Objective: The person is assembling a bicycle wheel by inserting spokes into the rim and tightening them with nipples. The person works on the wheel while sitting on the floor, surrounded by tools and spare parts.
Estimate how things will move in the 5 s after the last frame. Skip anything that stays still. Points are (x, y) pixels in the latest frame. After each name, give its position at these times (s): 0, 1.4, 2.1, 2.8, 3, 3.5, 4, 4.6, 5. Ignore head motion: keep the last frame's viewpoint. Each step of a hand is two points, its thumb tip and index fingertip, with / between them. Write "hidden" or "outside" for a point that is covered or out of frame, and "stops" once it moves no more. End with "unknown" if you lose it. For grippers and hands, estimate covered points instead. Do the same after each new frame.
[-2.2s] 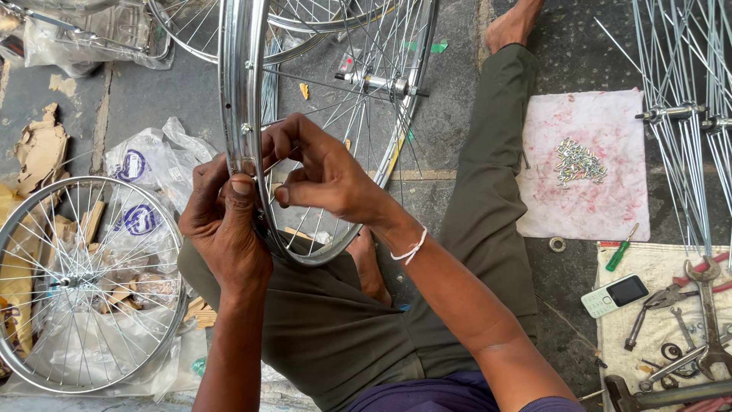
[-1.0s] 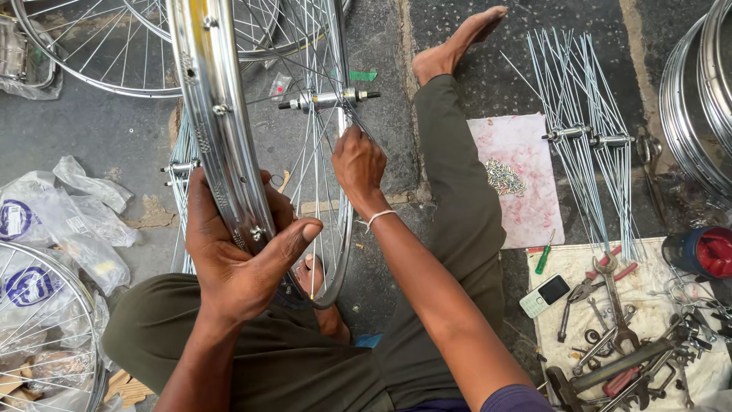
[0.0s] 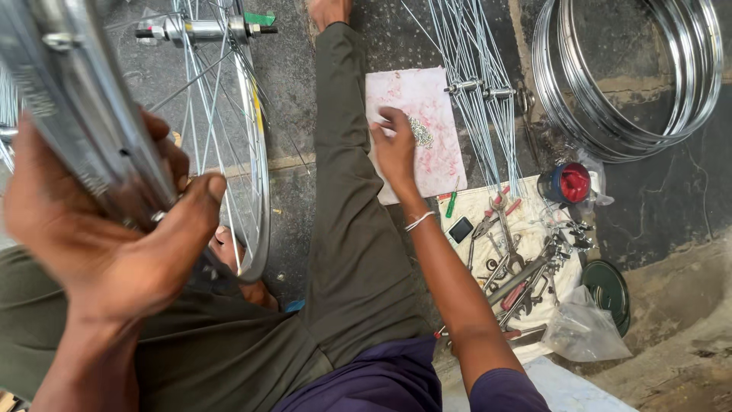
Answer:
chrome spoked bicycle wheel: (149, 103) (149, 83) (166, 45) (166, 132) (173, 129) (165, 125) (174, 126) (163, 146) (176, 112)
left hand: (215, 164)/(145, 111) (274, 166)/(226, 92) (164, 125)/(158, 93) (68, 236)/(51, 170) (73, 235)/(52, 177) (43, 227)/(28, 171) (120, 264)/(21, 172) (178, 148)/(131, 105) (219, 137)/(150, 82)
right hand: (374, 125)/(381, 110) (220, 146)/(142, 106) (226, 123)/(203, 94) (132, 222)/(74, 179) (120, 211)/(64, 189) (109, 197)/(68, 211) (139, 172)/(59, 129) (418, 161)/(422, 156) (413, 172)/(418, 168)

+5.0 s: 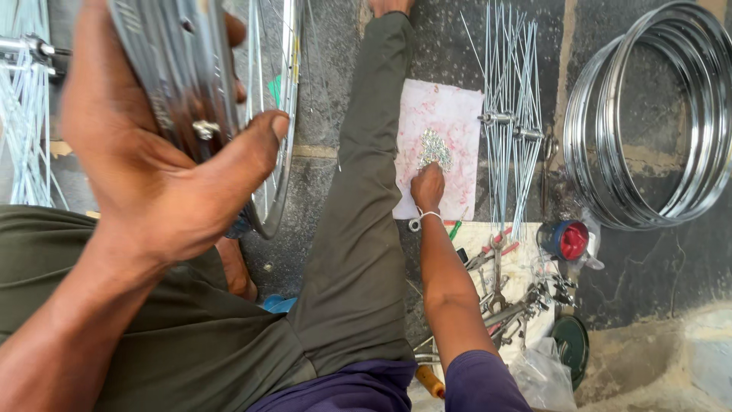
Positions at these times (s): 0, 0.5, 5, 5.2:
chrome spoked bicycle wheel: (217, 74) (240, 9) outside outside
left hand: (265, 121)/(190, 22) (328, 155)/outside outside outside
right hand: (419, 168)/(425, 165) (470, 41)/(460, 28) outside outside

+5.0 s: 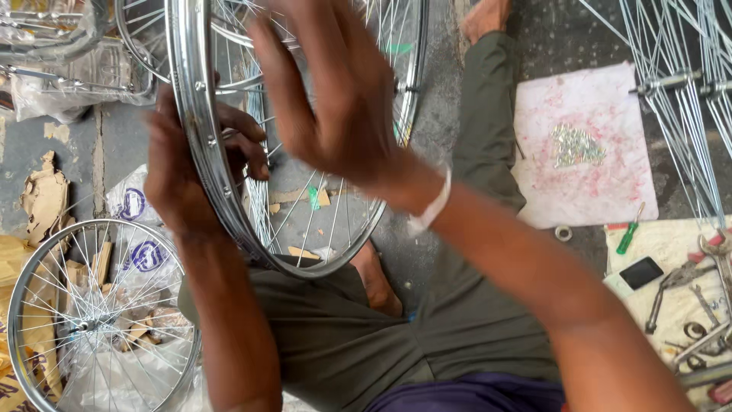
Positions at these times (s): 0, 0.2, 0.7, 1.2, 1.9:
chrome spoked bicycle wheel: (297, 109) (308, 102) (294, 112) (299, 114) (274, 94)
left hand: (176, 121)/(217, 84) (178, 126)/(195, 94) (184, 154)/(196, 114) (196, 157)/(203, 119) (222, 214)/(245, 194)
right hand: (241, 48)/(255, 31) (235, 126)/(238, 130) (236, 166)/(224, 141) (244, 171)/(230, 147) (339, 140)/(337, 117)

